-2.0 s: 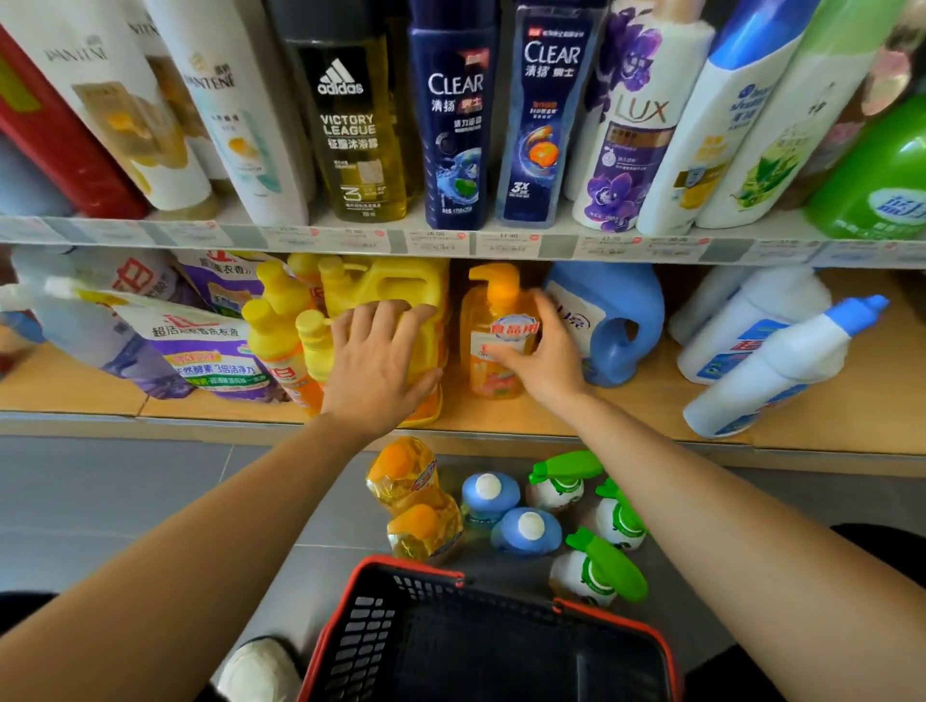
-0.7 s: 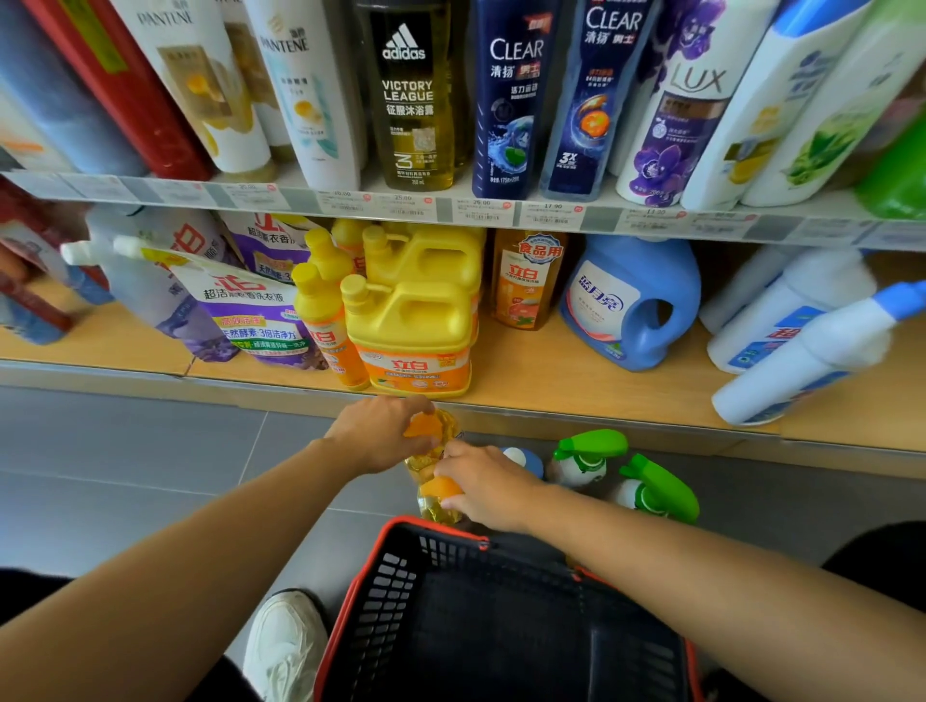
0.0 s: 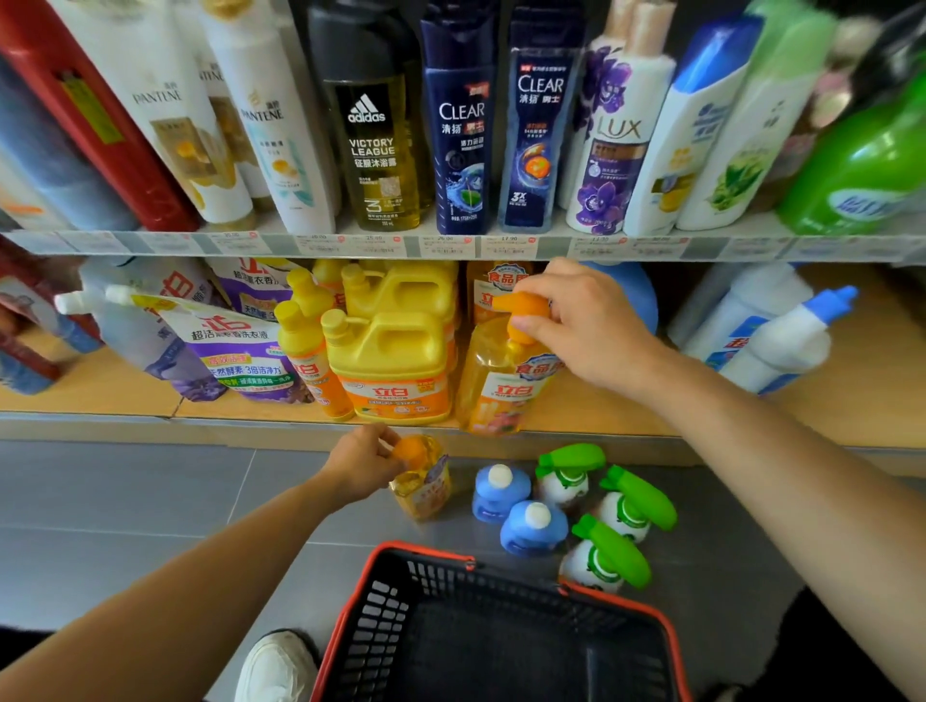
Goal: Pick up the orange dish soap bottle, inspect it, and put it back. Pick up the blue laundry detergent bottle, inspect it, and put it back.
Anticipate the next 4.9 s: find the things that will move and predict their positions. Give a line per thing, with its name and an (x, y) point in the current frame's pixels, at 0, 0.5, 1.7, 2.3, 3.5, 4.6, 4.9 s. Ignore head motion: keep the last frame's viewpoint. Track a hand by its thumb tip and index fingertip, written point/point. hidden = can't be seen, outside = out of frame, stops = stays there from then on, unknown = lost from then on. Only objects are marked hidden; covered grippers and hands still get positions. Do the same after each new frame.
orange dish soap pump bottle: (506, 369) (515, 301) stops
orange dish soap pump bottle: (420, 481) (416, 467) (497, 366) (495, 351) stops
small blue bottle with white cap: (501, 492) (501, 492) (501, 492) (501, 492) (466, 456) (593, 381) (582, 384)
small blue bottle with white cap: (534, 528) (534, 528) (534, 528) (534, 528) (526, 524) (647, 380) (642, 383)
left hand: (408, 465)/(398, 448) (433, 434)/(418, 419) (493, 334)/(488, 301) (509, 467)/(516, 443) (455, 435)/(464, 418) (582, 360)/(596, 335) (572, 361)/(592, 328)
right hand: (511, 315)/(507, 294) (530, 338)/(553, 289) (498, 394)/(510, 370) (565, 476)/(558, 457) (536, 527)/(538, 506) (651, 355)/(658, 328) (635, 370)/(648, 347)

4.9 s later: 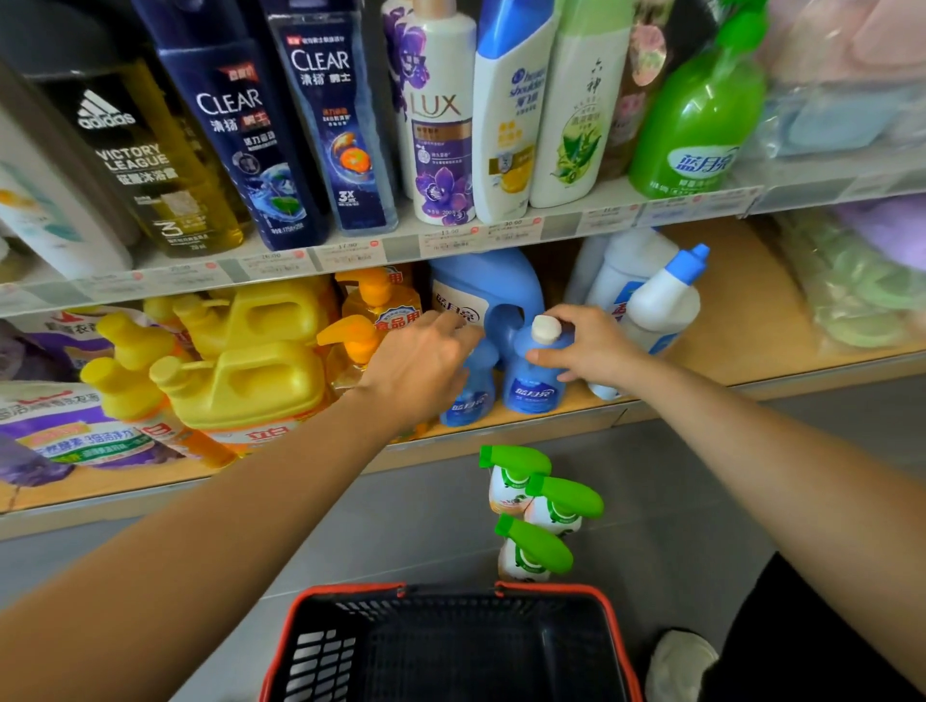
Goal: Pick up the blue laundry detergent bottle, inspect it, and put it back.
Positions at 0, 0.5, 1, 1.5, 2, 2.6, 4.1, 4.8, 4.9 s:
small blue bottle with white cap: (537, 368) (510, 378) (507, 387) (506, 373) (491, 376) (494, 384) hidden hidden hidden
large blue laundry detergent bottle: (486, 294) (486, 294) (478, 288) (477, 286) (500, 304) (543, 332) (620, 525) (564, 599) (552, 586)
left hand: (459, 361)/(474, 322) (502, 380)/(508, 313) (505, 354)/(497, 334) (501, 360)/(488, 324) (492, 370)/(483, 324) (491, 378)/(479, 325) (530, 348)/(475, 288) (500, 420)/(497, 326) (491, 390)/(479, 327)
right hand: (526, 357)/(536, 331) (526, 302)/(542, 284) (532, 292)/(533, 253) (515, 299)/(529, 280) (518, 339)/(524, 320) (541, 336)/(556, 337) (621, 496)/(686, 485) (591, 517)/(658, 508) (581, 513)/(640, 508)

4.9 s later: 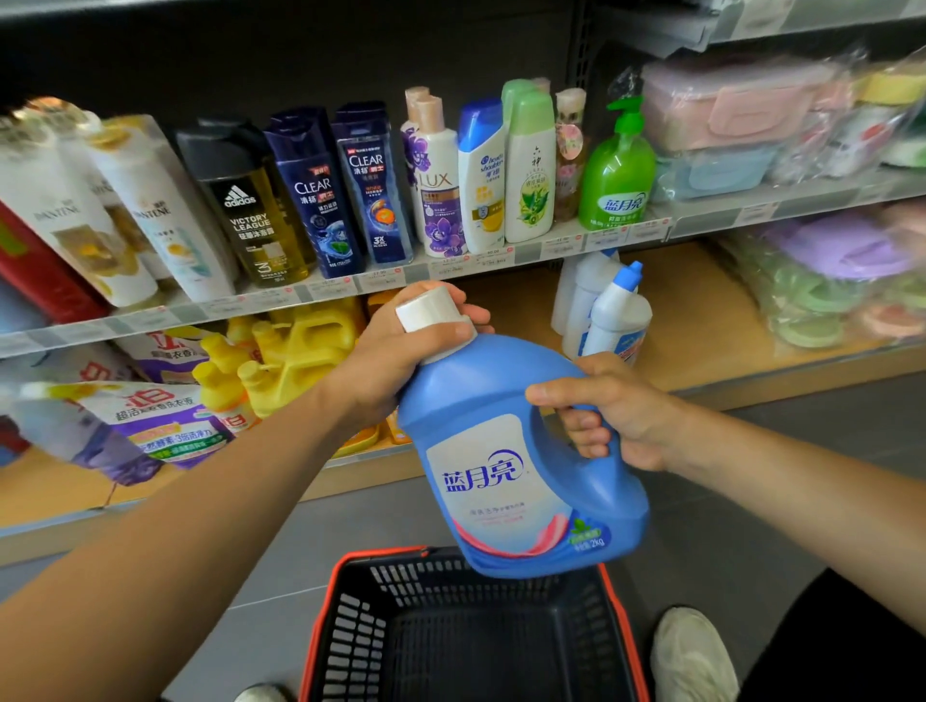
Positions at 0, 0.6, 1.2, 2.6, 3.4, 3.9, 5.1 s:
large blue laundry detergent bottle: (512, 446) (514, 384) (512, 411) (525, 432) (468, 416) (433, 462) (432, 403)
left hand: (471, 334)/(463, 301) (489, 444)/(487, 415) (443, 432)/(459, 445) (508, 518)/(476, 421) (492, 426)/(460, 378) (424, 438)/(418, 426) (346, 350)/(371, 365)
right hand: (526, 397)/(568, 403) (531, 316)/(578, 344) (565, 335)/(557, 348) (553, 330)/(539, 334) (500, 421)/(457, 393) (512, 392)/(530, 355) (500, 427)/(479, 420)

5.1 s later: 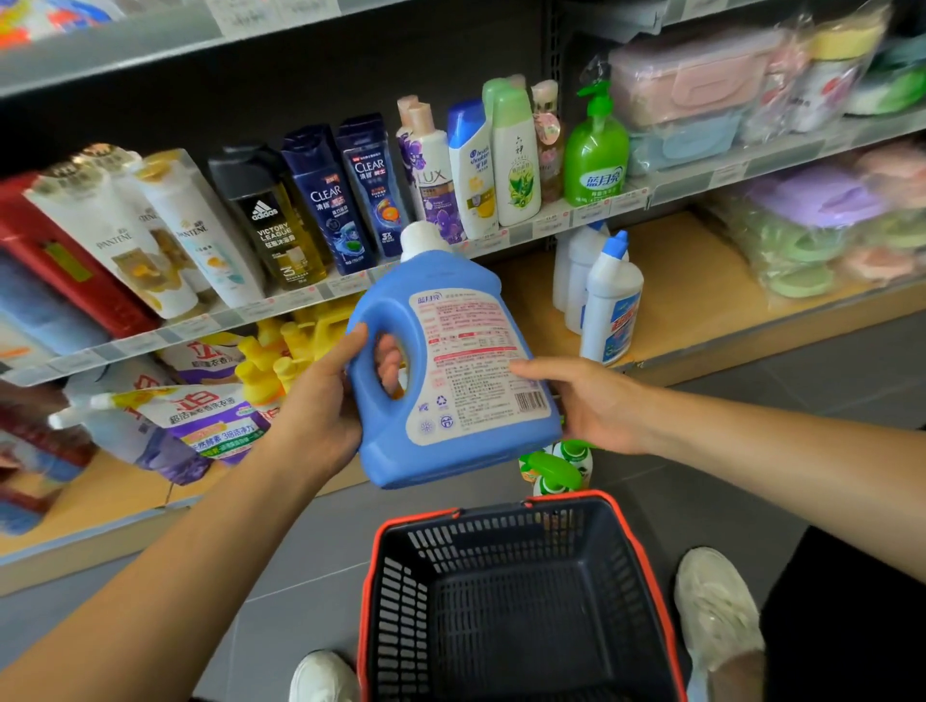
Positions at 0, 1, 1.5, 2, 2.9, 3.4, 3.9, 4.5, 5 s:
small blue bottle with white cap: (460, 352) (460, 352) (460, 352) (460, 352) (460, 352) hidden hidden (465, 339) (477, 340)
small blue bottle with white cap: (463, 341) (463, 341) (463, 341) (463, 341) (463, 341) (472, 282) (476, 281) (486, 303) (504, 296)
large blue laundry detergent bottle: (449, 365) (453, 382) (506, 404) (598, 345) (545, 311) (509, 297) (482, 292) (480, 281) (480, 281)
left hand: (372, 326)/(394, 337) (425, 348)/(439, 357) (468, 372)/(496, 370) (488, 287)/(485, 285) (503, 305)/(492, 265) (488, 341)/(484, 315) (485, 341)/(483, 313) (457, 319)/(465, 304) (465, 328)/(475, 312)
right hand: (508, 377)/(491, 379) (521, 381)/(513, 374) (504, 370)/(484, 380) (584, 312)/(605, 325) (553, 342)/(566, 334) (529, 328)/(543, 314) (512, 310)/(518, 277) (501, 351)/(489, 319) (518, 330)/(523, 295)

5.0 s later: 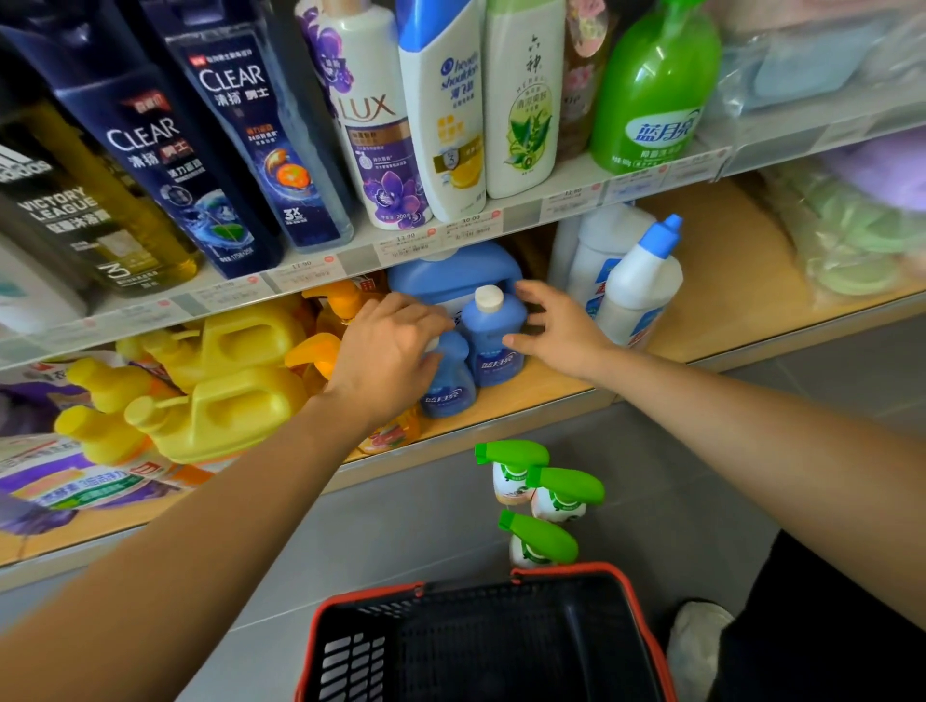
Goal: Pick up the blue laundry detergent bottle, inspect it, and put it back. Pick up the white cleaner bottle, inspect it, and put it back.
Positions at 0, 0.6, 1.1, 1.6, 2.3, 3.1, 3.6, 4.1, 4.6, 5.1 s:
spray bottle with green trigger: (512, 470) (510, 472) (462, 486) (456, 487) (465, 462) (567, 337) (562, 330) (563, 323) (557, 254) (557, 254)
spray bottle with green trigger: (561, 495) (558, 493) (579, 455) (567, 338) (556, 315) (559, 231) stops
white cleaner bottle with blue cap: (637, 288) (637, 288) (637, 288) (637, 288) (637, 288) (637, 288) (637, 288) (632, 302) (669, 297) (686, 301)
left hand: (430, 349)/(445, 325) (484, 466)/(482, 452) (462, 455)/(449, 448) (447, 465)/(445, 451) (467, 438)/(465, 419) (554, 306)/(548, 260) (535, 296)/(524, 259) (559, 349)/(532, 333) (562, 407)/(546, 421) (532, 546)/(527, 522)
right hand: (504, 343)/(513, 289) (562, 507)/(553, 468) (573, 428)/(601, 418) (562, 296)/(586, 293) (599, 290)/(599, 279) (544, 376)/(566, 345) (571, 350)/(592, 361) (609, 318)/(641, 254) (646, 300)/(684, 246) (658, 297)/(702, 251)

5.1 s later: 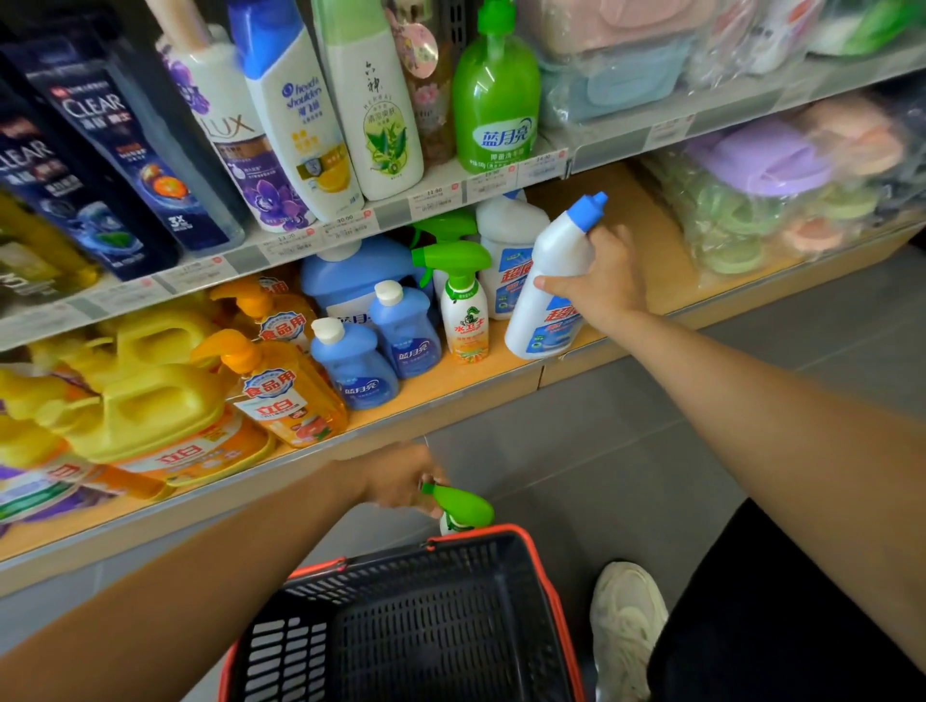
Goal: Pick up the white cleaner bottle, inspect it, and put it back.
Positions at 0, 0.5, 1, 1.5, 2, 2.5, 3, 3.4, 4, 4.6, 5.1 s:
spray bottle with green trigger: (460, 511) (467, 370) (484, 324) (468, 319) (425, 328) stops
white cleaner bottle with blue cap: (554, 282) (605, 288) (558, 311) (544, 305) (469, 390) (273, 538) (288, 538) (305, 548) (367, 550) (354, 459) (315, 406)
left hand: (442, 513)/(441, 494) (441, 328)/(425, 343) (467, 288)/(452, 297) (448, 284)/(436, 282) (491, 452)/(455, 341) (294, 575)/(292, 494) (308, 581)/(291, 507) (326, 587)/(329, 509) (365, 560)/(386, 500) (349, 484)/(347, 431) (256, 399)/(262, 374)
right hand: (535, 281)/(570, 239) (575, 273)/(609, 225) (541, 300)/(575, 258) (523, 298)/(558, 253) (459, 366)/(483, 312) (335, 452)/(293, 411) (322, 399)/(333, 421) (330, 381)/(330, 405) (372, 359)/(367, 334) (377, 348)/(368, 368) (335, 482)/(362, 406)

